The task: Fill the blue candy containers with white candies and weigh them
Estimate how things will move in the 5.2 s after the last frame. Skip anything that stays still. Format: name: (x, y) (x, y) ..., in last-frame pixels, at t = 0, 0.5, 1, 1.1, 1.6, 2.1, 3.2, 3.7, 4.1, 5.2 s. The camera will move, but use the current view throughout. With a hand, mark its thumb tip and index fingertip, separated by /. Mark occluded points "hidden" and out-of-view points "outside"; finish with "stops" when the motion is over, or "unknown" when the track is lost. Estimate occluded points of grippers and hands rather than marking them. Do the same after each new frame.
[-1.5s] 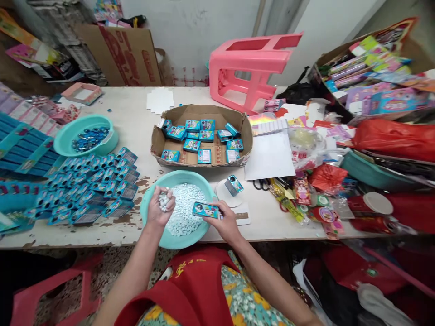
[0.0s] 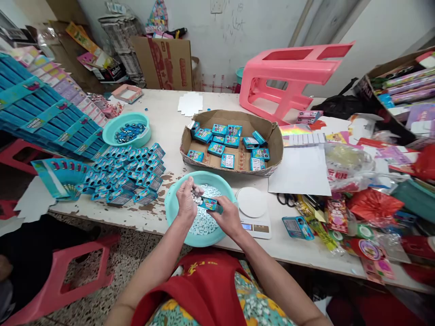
blue candy container: (209, 205) (213, 205) (217, 203) (235, 202) (261, 199) (261, 199) (260, 198) (207, 206) (240, 204) (267, 202)
left hand: (192, 177)/(195, 188) (196, 175)/(197, 185) (196, 176)/(196, 185) (195, 182)/(195, 190) (205, 219)/(205, 215) (205, 219)/(204, 219) (201, 198)/(199, 209) (189, 183)/(195, 196) (201, 201)/(200, 204) (246, 194)/(244, 184)
right hand: (210, 210)/(210, 201) (213, 210)/(213, 200) (219, 209)/(222, 199) (236, 205)/(240, 197) (264, 207)/(273, 199) (296, 235)/(297, 231) (256, 202)/(261, 195) (207, 214)/(208, 204) (238, 208)/(242, 200) (317, 250)/(327, 246)

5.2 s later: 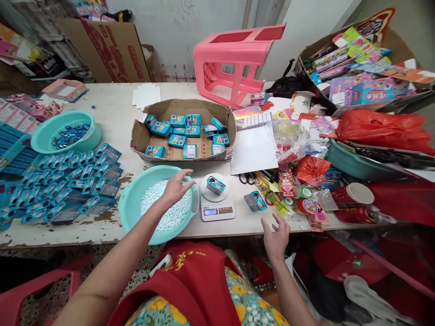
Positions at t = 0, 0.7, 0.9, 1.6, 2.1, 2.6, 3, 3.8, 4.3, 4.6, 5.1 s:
blue candy container: (216, 186) (208, 190) (179, 190) (167, 195) (133, 203) (109, 214) (95, 219) stops
blue candy container: (256, 201) (256, 201) (256, 201) (256, 201) (256, 201) (254, 201) (215, 187) (213, 186) (200, 187) (173, 199) (172, 198)
left hand: (194, 182)/(194, 173) (196, 189)/(198, 182) (144, 183)/(163, 179) (146, 187)/(152, 186) (124, 212)/(123, 198) unknown
right hand: (264, 219)/(273, 213) (204, 196)/(210, 184) (174, 198)/(177, 187) (158, 203)/(164, 193) (155, 203)/(161, 187) (250, 198)/(262, 196) (210, 187)/(217, 179) (219, 189)/(226, 179) (190, 191)/(197, 183) (165, 204)/(169, 195) (167, 202)/(169, 194)

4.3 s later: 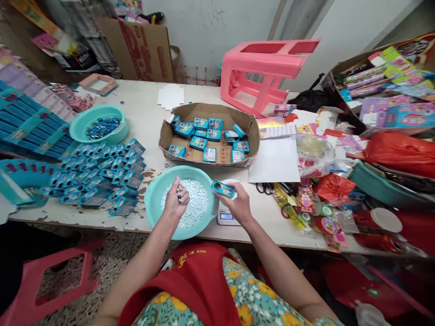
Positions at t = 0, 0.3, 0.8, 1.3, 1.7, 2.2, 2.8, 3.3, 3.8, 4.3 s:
blue candy container: (224, 190) (198, 198) (197, 197) (212, 192) (238, 190) (237, 191) (237, 191) (227, 187) (191, 190) (190, 193)
left hand: (181, 178)/(180, 190) (182, 173)/(185, 185) (184, 171)/(188, 181) (181, 172)/(184, 177) (200, 217)/(200, 214) (182, 200)/(184, 202) (190, 204)/(189, 202) (186, 188)/(191, 189) (172, 186)/(175, 183) (172, 194)/(174, 185)
right hand: (219, 194)/(225, 187) (195, 203)/(199, 195) (195, 201)/(199, 193) (210, 196)/(216, 188) (237, 191)/(246, 185) (260, 205)/(263, 202) (251, 196)/(253, 192) (227, 194)/(231, 186) (188, 195)/(191, 187) (187, 195)/(192, 187)

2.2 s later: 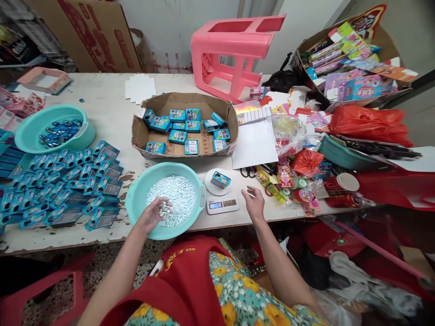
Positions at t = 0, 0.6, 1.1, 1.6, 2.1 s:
blue candy container: (221, 180) (221, 180) (209, 179) (173, 188) (173, 191)
left hand: (165, 199)/(169, 201) (176, 202)/(175, 200) (167, 187)/(174, 187) (151, 187)/(154, 184) (154, 196)/(155, 186)
right hand: (244, 190)/(247, 187) (235, 183)/(236, 179) (209, 185)/(212, 176) (169, 194)/(172, 185) (169, 194)/(173, 185)

